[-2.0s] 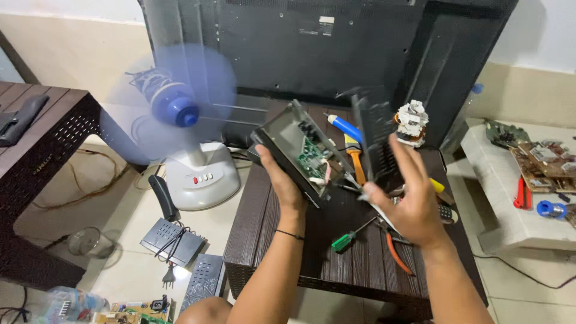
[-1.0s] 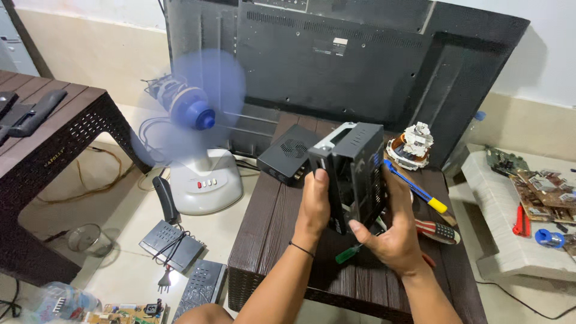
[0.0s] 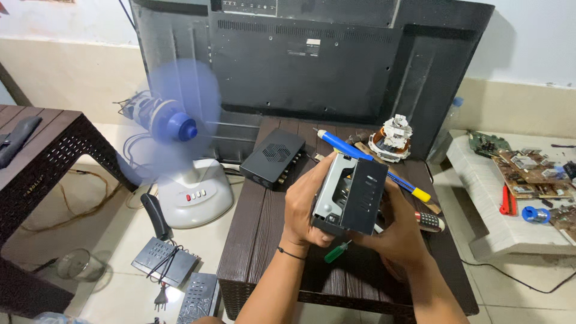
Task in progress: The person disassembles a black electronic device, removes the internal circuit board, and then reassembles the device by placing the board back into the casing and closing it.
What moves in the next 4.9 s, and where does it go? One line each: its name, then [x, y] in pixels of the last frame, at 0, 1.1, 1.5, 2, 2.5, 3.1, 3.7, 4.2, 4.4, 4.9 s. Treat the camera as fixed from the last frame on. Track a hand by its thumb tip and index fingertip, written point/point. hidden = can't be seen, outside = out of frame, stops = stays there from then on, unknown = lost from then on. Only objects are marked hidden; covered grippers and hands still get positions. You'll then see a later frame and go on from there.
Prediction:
black set-top box chassis with circuit board: [334, 191] [321, 173] [322, 174] [326, 179] [333, 181] [329, 186] [330, 180] [329, 182] [327, 181] [334, 195]
black vented metal cover: [364, 196] [405, 194] [393, 191] [371, 199] [366, 196] [355, 190] [381, 186] [384, 201] [384, 200] [371, 194]
left hand: [330, 240]/[332, 158] [305, 193]/[320, 194] [305, 179]/[310, 203] [309, 176]/[303, 195] [319, 184]/[324, 193] [322, 190]/[315, 200] [315, 217]/[335, 161] [317, 224]/[332, 160] [314, 221]/[327, 159] [327, 241]/[332, 161]
right hand: [346, 232]/[367, 178] [368, 213]/[417, 160] [379, 195]/[402, 178] [383, 192]/[369, 188] [366, 243]/[339, 228] [360, 232]/[334, 223] [394, 200]/[366, 207] [380, 200]/[373, 217] [387, 222]/[417, 158] [360, 240]/[384, 177]

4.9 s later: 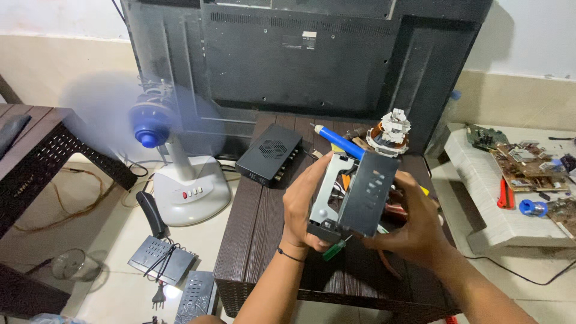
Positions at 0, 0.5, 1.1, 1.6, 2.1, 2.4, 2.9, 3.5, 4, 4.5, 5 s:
black set-top box chassis with circuit board: [330, 196] [331, 205] [299, 177] [297, 177] [301, 176] [303, 177] [311, 180] [312, 178] [315, 177] [319, 179] [325, 176]
black vented metal cover: [369, 193] [356, 212] [321, 170] [317, 163] [321, 164] [316, 170] [331, 169] [334, 168] [341, 175] [352, 183] [358, 176]
left hand: [323, 245]/[329, 161] [335, 268]/[327, 161] [290, 182]/[303, 152] [270, 152]/[295, 146] [270, 142]/[302, 145] [271, 148]/[295, 153] [285, 145]/[309, 147] [284, 144]/[300, 150] [294, 146]/[310, 149] [295, 152]/[304, 155] [299, 152]/[310, 157]
right hand: [358, 240]/[382, 176] [343, 230]/[360, 169] [320, 223]/[343, 163] [317, 213]/[334, 161] [315, 213]/[344, 159] [337, 201]/[334, 165] [341, 192]/[337, 168] [354, 185]/[352, 179] [343, 191]/[359, 154] [374, 161]/[370, 160] [378, 158]/[367, 153]

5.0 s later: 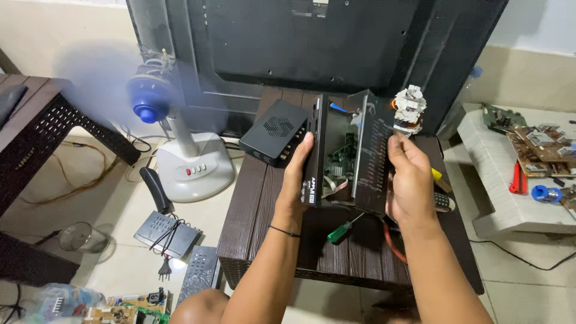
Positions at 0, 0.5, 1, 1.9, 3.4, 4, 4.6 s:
black set-top box chassis with circuit board: [335, 155] [334, 159] [333, 158] [344, 159] [344, 176] [330, 171] [333, 172]
black vented metal cover: [371, 155] [365, 160] [366, 160] [362, 157] [348, 174] [333, 169] [336, 169]
left hand: [309, 128]/[319, 134] [312, 130]/[323, 137] [313, 129]/[325, 139] [333, 135]/[327, 132] [312, 132]/[321, 137] [300, 123]/[287, 133] [294, 128]/[310, 133]
right hand: [394, 136]/[382, 131] [389, 142]/[381, 138] [391, 141]/[382, 131] [375, 153]/[391, 133] [370, 155]/[370, 134] [351, 165]/[352, 138] [352, 160]/[360, 152]

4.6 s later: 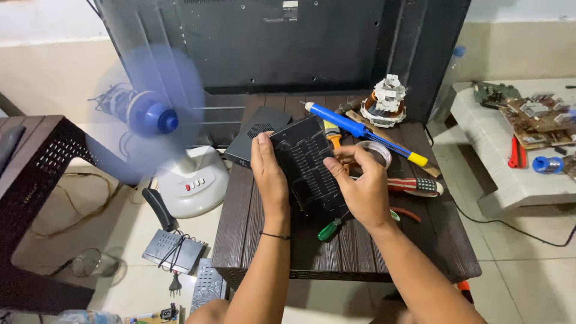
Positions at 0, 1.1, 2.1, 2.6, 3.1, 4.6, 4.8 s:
black set-top box chassis with circuit board: [308, 173] [300, 177] [302, 180] [312, 177] [311, 174] [297, 177] [289, 178]
black vented metal cover: [311, 170] [302, 175] [304, 177] [313, 175] [312, 171] [291, 168] [285, 169]
left hand: [262, 136]/[280, 139] [259, 139]/[279, 132] [269, 141]/[285, 127] [285, 143]/[289, 127] [274, 134]/[285, 120] [280, 202]/[261, 178] [274, 196]/[254, 179]
right hand: [325, 159]/[333, 150] [331, 230]/[265, 143] [318, 236]/[270, 145] [308, 160]/[318, 88] [311, 143]/[320, 117] [313, 159]/[326, 125] [298, 188]/[303, 170]

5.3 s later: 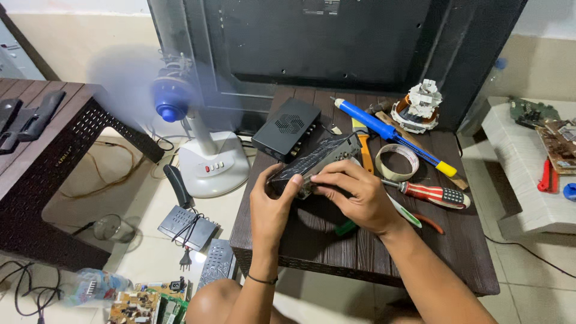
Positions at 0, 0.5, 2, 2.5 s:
black set-top box chassis with circuit board: [315, 167] [319, 168] [312, 190] [307, 188]
black vented metal cover: [311, 159] [315, 161] [312, 187] [309, 184]
left hand: [303, 174]/[279, 163] [313, 183]/[287, 165] [300, 238]/[273, 171] [290, 229]/[273, 169]
right hand: [317, 185]/[312, 180] [317, 177]/[313, 180] [336, 206]/[326, 152] [338, 204]/[321, 158]

